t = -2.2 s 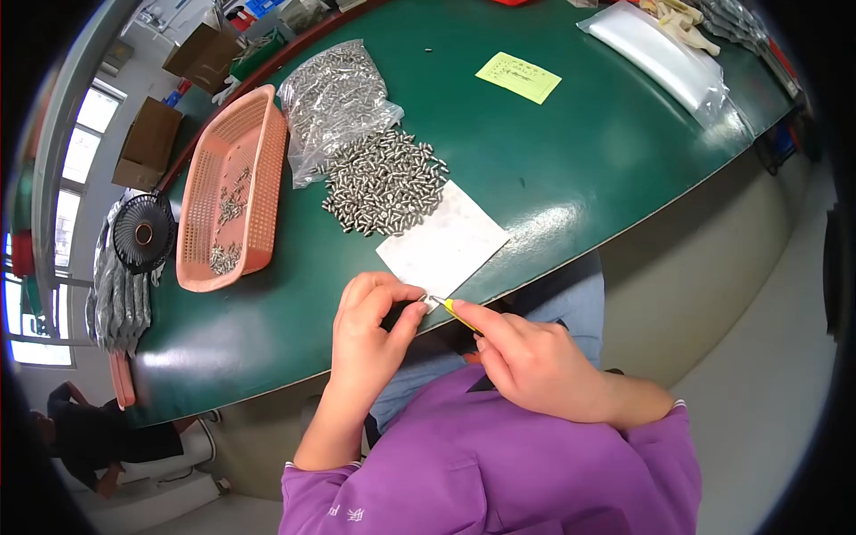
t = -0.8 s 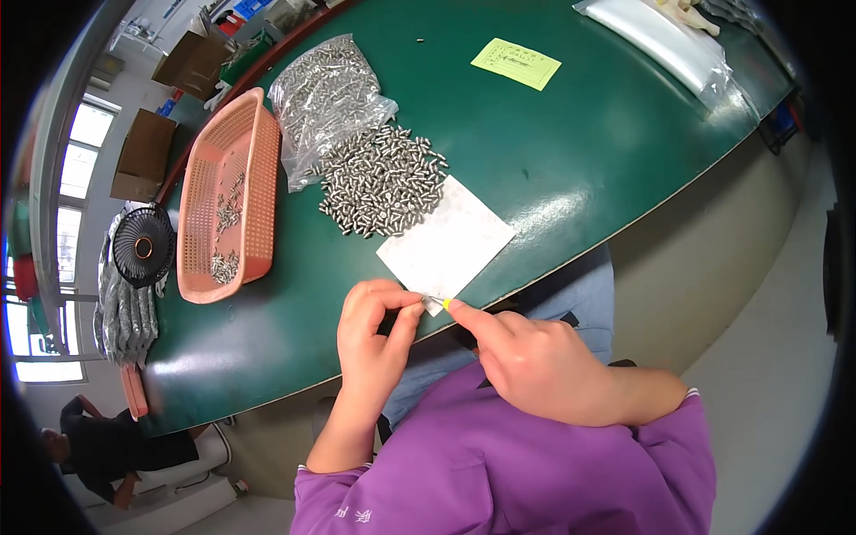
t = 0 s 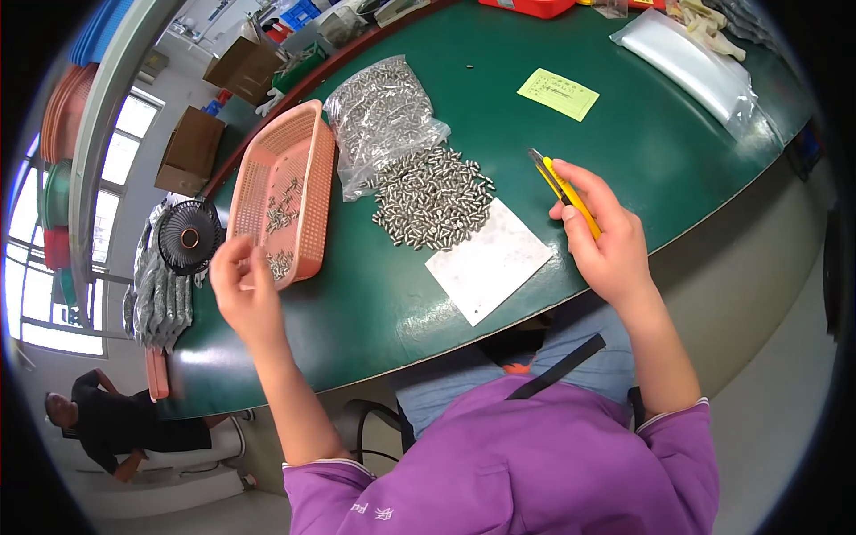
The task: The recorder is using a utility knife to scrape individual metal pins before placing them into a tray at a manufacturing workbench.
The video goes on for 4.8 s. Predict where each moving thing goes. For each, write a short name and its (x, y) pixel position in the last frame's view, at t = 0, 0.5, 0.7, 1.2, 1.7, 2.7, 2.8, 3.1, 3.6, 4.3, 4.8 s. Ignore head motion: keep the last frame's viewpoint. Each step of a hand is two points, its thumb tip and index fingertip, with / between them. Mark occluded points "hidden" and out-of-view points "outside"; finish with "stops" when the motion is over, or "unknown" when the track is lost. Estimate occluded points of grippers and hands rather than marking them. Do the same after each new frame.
yellow utility knife: (564, 191) (567, 194) (560, 246) (487, 318) (484, 317) (565, 244) (581, 198) (583, 182) (584, 182) (534, 303) (485, 317)
small metal pin: hidden hidden hidden (467, 314) (466, 313) (432, 310) (422, 306) hidden hidden hidden hidden
left hand: (257, 249)/(247, 242) (393, 254)/(388, 250) (426, 292)/(418, 290) (456, 318)/(448, 319) (458, 317)/(447, 321) (428, 312)/(421, 310) (424, 312)/(414, 310) (287, 265)/(280, 255) (387, 250)/(385, 238) (455, 312)/(446, 308) (459, 317)/(451, 315)
right hand: (568, 208)/(557, 168) (569, 207)/(559, 168) (566, 265)/(551, 220) (522, 361)/(498, 318) (522, 368)/(495, 318) (570, 267)/(553, 217) (584, 227)/(571, 179) (586, 201)/(576, 160) (588, 201)/(577, 159) (549, 317)/(531, 272) (520, 356)/(499, 316)

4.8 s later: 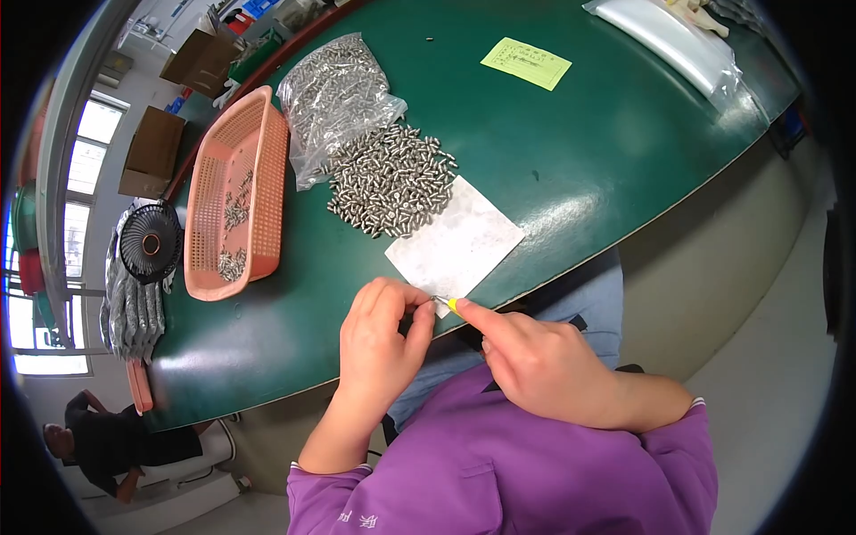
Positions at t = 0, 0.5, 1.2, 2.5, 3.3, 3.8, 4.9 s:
yellow utility knife: (455, 306) (451, 302) (452, 302) (554, 148) (531, 154) (541, 154) (451, 299)
left hand: (427, 307)/(417, 305) (428, 304)/(416, 308) (429, 303)/(417, 307) (330, 217)/(325, 198) (322, 216)/(315, 215) (367, 201)/(359, 197) (422, 303)/(418, 297)
right hand: (495, 347)/(469, 306) (495, 353)/(463, 304) (495, 348)/(464, 303) (554, 169)/(540, 126) (534, 173)/(527, 129) (545, 172)/(533, 129) (491, 341)/(464, 301)

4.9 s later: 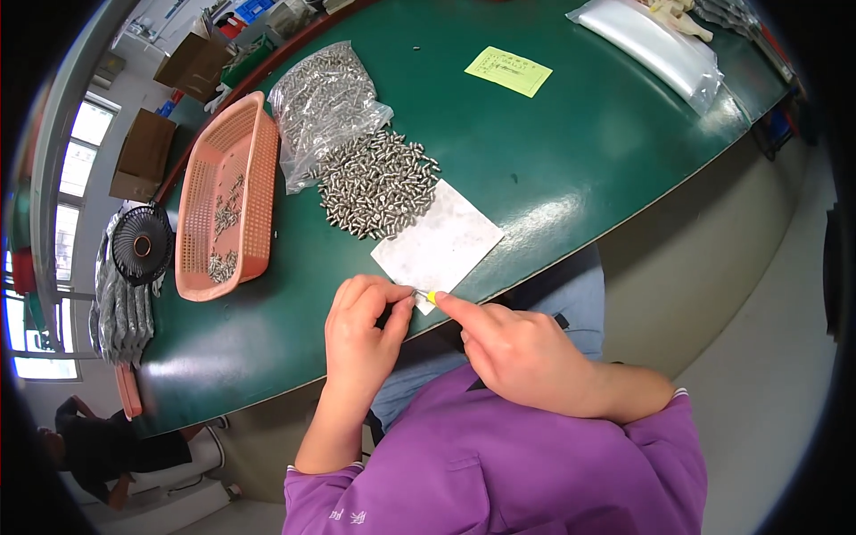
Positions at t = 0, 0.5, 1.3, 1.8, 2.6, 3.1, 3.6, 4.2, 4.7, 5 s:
yellow utility knife: (435, 297) (432, 296) (549, 150) (543, 153) (545, 160) (542, 155) (552, 153) (549, 152) (552, 152) (575, 146)
small metal pin: (416, 293) (417, 293) (356, 290) hidden hidden hidden hidden hidden hidden hidden
left hand: (407, 302)/(403, 296) (407, 300)/(403, 296) (345, 293)/(334, 282) (250, 247)/(236, 229) (280, 256)/(273, 233) (275, 261)/(271, 227) (269, 277)/(266, 239) (269, 265)/(263, 229) (270, 264)/(266, 237) (236, 276)/(216, 260)
right hand: (474, 337)/(447, 298) (477, 338)/(444, 299) (552, 168)/(542, 126) (547, 167)/(538, 126) (547, 176)/(539, 132) (545, 172)/(537, 130) (553, 170)/(544, 129) (553, 169)/(545, 126) (555, 168)/(547, 124) (558, 160)/(567, 139)

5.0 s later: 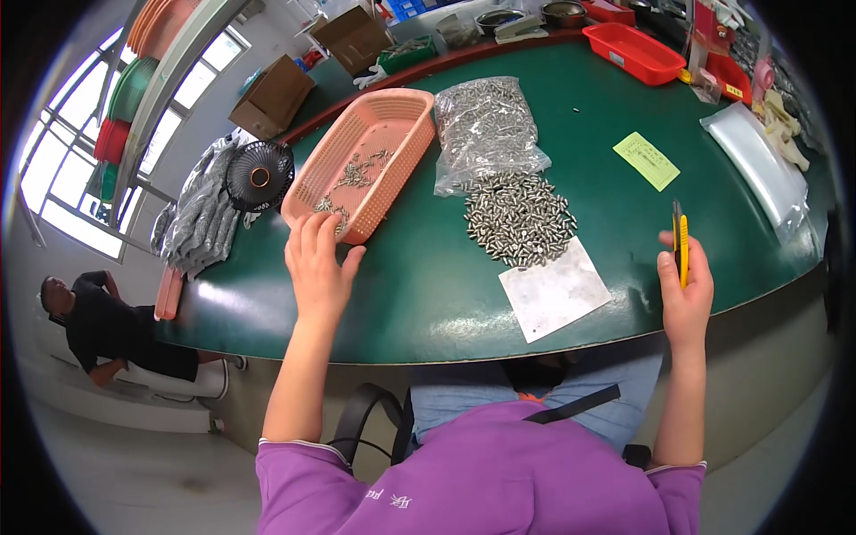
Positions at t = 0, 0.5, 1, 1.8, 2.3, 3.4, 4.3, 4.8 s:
yellow utility knife: (681, 245) (414, 245) (423, 257) (594, 362) (585, 370) (539, 337) (563, 336) (652, 253)
small metal pin: hidden (391, 208) (435, 245) (545, 340) (540, 367) (519, 330) (504, 324) (448, 279)
left hand: (351, 245)/(342, 223) (337, 211)/(342, 193) (366, 224)/(371, 208) (515, 342)/(526, 323) (532, 362)/(537, 353) (507, 332)/(507, 326) (500, 327)/(497, 322) (435, 277)/(431, 269)
right hand: (665, 252)/(677, 237) (423, 230)/(401, 216) (436, 242)/(437, 238) (557, 359)/(557, 343) (547, 374)/(548, 351) (552, 381)/(553, 338) (575, 359)/(572, 318) (650, 266)/(656, 226)

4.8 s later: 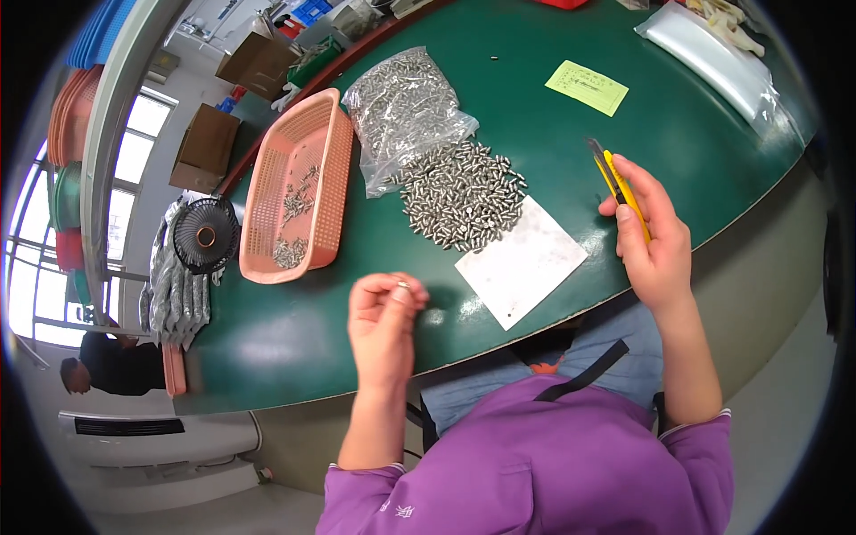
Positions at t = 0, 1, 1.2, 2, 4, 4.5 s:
yellow utility knife: (621, 189) (614, 189) (622, 192) (519, 320) (622, 185) (621, 184)
small metal pin: hidden hidden (451, 276) (495, 315) hidden hidden
left hand: (388, 287)/(381, 281) (439, 266)/(435, 260) (446, 281)/(440, 273) (482, 320)/(480, 314) (414, 255)/(410, 245) (423, 243)/(417, 239)
right hand: (623, 205)/(616, 157) (617, 205)/(611, 158) (625, 209)/(621, 161) (547, 363)/(536, 322) (624, 199)/(615, 157) (624, 197)/(617, 158)

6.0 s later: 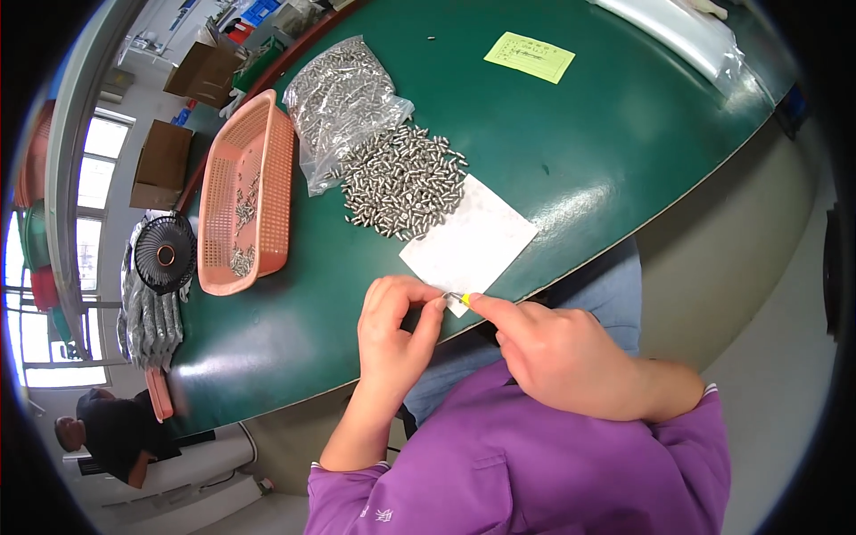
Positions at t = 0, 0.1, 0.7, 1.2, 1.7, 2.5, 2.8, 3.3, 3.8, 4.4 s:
yellow utility knife: (468, 300) (486, 306) (567, 163) (567, 161) (571, 165) (470, 303) (468, 302) (568, 195) (577, 153) (578, 153)
small metal pin: hidden hidden hidden hidden (374, 242) (449, 297) (449, 298) (406, 301) (213, 247) hidden
left hand: (437, 302)/(430, 302) (437, 304)/(426, 304) (296, 265)/(289, 262) (342, 226)/(337, 219) (368, 247)/(365, 244) (440, 305)/(437, 298) (441, 306)/(437, 301) (406, 306)/(396, 296) (210, 253)/(204, 247) (356, 229)/(350, 224)
right hand: (512, 338)/(485, 300) (515, 329)/(488, 290) (571, 178)/(559, 135) (572, 176)/(558, 130) (576, 184)/(564, 137) (506, 343)/(487, 307) (511, 347)/(481, 307) (572, 214)/(556, 163) (581, 168)/(568, 123) (582, 170)/(570, 127)

